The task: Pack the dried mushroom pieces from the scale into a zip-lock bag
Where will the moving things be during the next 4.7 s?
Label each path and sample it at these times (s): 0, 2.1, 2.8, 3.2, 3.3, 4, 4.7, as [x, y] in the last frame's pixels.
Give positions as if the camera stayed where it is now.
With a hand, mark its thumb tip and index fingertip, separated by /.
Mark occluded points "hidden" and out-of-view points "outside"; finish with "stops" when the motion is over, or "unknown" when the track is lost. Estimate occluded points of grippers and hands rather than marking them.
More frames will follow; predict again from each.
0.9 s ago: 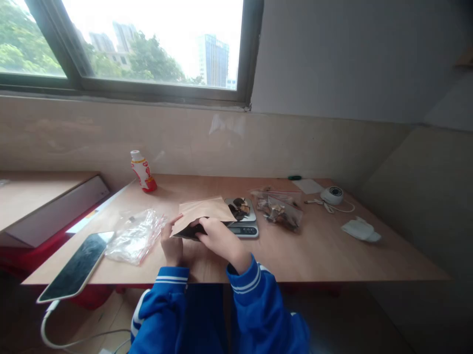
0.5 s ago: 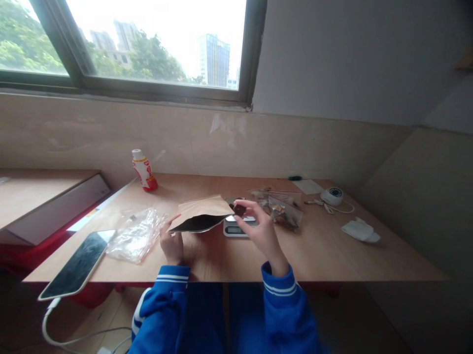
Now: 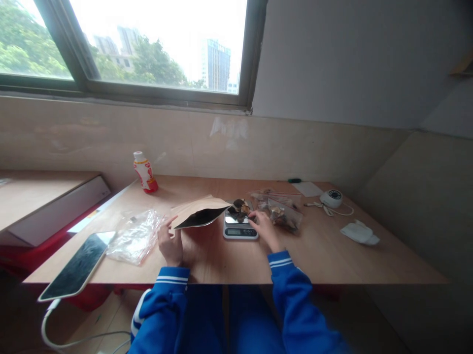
right hand: [251, 220]/[249, 218] [196, 227]/[190, 225] [232, 221]/[229, 222] [236, 218]/[232, 213] [242, 216]/[237, 213] [266, 238]/[260, 238] [265, 238]/[259, 239]

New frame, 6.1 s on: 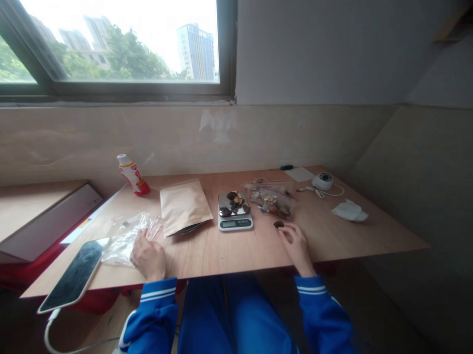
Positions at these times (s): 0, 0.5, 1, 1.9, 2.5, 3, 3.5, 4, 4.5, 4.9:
small clear zip-lock bag: hidden hidden [140, 234] [184, 219] [184, 221] [183, 223] [200, 224] [195, 230] [204, 213] [204, 215]
dark dried mushroom piece: [279, 224] [277, 227] [279, 225] [246, 207] [247, 207] [267, 226] [276, 226] stops
left hand: [153, 241]/[149, 229] [150, 235]/[148, 231] [148, 236]/[148, 236] [185, 227]/[175, 216] [184, 227]/[175, 217] [182, 228]/[173, 217] [201, 237]/[196, 223] [191, 241]/[186, 240] [197, 223]/[193, 217] [196, 224]/[191, 220]
right hand: [280, 231]/[278, 230] [284, 236]/[279, 232] [282, 235]/[280, 230] [245, 210]/[245, 203] [246, 209]/[246, 207] [270, 227]/[270, 229] [225, 228]/[221, 223] [212, 227]/[204, 230] [244, 210]/[237, 210] [232, 201]/[233, 200]

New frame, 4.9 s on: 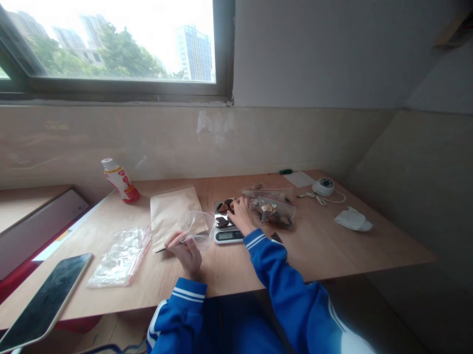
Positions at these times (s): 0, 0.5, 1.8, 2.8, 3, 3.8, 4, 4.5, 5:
right hand: [229, 210]/[230, 208] [230, 209]/[229, 209] [248, 219]/[243, 217] [265, 247]/[261, 242] [269, 245]/[265, 242] [242, 231]/[235, 224] [216, 228]/[216, 219] [232, 219]/[232, 209] [233, 219]/[230, 211]

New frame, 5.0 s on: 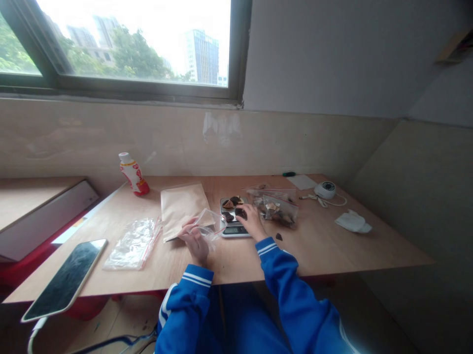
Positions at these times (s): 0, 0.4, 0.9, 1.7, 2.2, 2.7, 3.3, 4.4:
bunch of dried mushroom pieces: [233, 207] [233, 207] [233, 207] [232, 206] [233, 205] [233, 204] [208, 234] [209, 233]
right hand: [238, 215]/[236, 208] [245, 212]/[241, 211] [217, 214]/[213, 212] [229, 216]/[232, 210] [235, 208]/[233, 202] [240, 215]/[237, 205] [228, 206]/[221, 201] [234, 202]/[231, 194]

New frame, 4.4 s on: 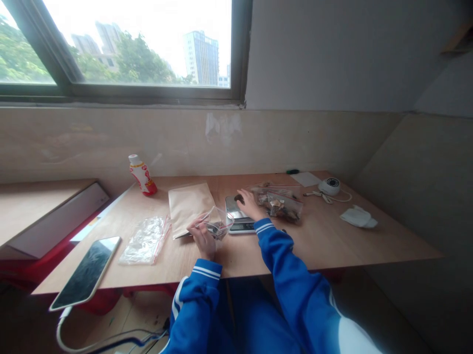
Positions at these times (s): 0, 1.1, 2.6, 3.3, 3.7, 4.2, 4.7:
small clear zip-lock bag: [214, 224] [215, 225] [218, 226] [258, 241] [263, 250] [260, 250] [266, 247]
bunch of dried mushroom pieces: [216, 229] [217, 231] [223, 229] [262, 255] [266, 265] [268, 265] [275, 259]
left hand: [200, 224]/[200, 222] [199, 223]/[200, 222] [206, 238]/[205, 229] [240, 236]/[237, 224] [239, 239]/[243, 237] [236, 239]/[238, 236] [243, 243]/[243, 237]
right hand: [239, 200]/[235, 192] [246, 205]/[242, 198] [226, 234]/[233, 213] [294, 232]/[274, 219] [302, 232]/[281, 234] [291, 236]/[276, 237] [293, 235]/[284, 234]

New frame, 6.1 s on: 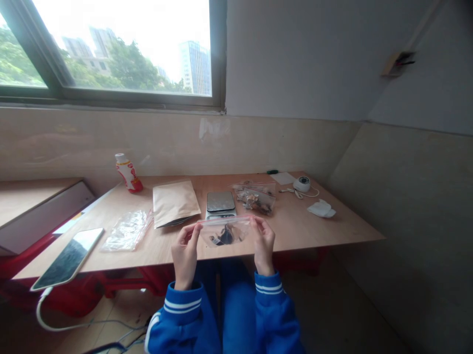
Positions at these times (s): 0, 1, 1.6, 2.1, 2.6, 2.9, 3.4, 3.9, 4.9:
small clear zip-lock bag: [225, 233] [224, 233] [227, 235] [225, 233] [221, 237] [220, 240] [221, 236] [220, 238] [220, 242]
bunch of dried mushroom pieces: [225, 236] [225, 237] [228, 239] [226, 236] [221, 241] [221, 244] [220, 240] [221, 243] [220, 246]
left hand: [201, 227]/[201, 225] [201, 228]/[201, 226] [208, 231]/[208, 228] [205, 229]/[206, 228] [204, 231]/[206, 231] [204, 234]/[204, 232] [206, 231]/[206, 228] [206, 232]/[208, 230] [213, 234]/[214, 232]
right hand: [253, 219]/[250, 219] [247, 218]/[243, 218] [246, 220]/[243, 221] [247, 219]/[243, 220] [236, 223]/[233, 221] [238, 225]/[234, 223] [234, 225]/[234, 218] [233, 226]/[230, 225] [228, 229]/[226, 229]

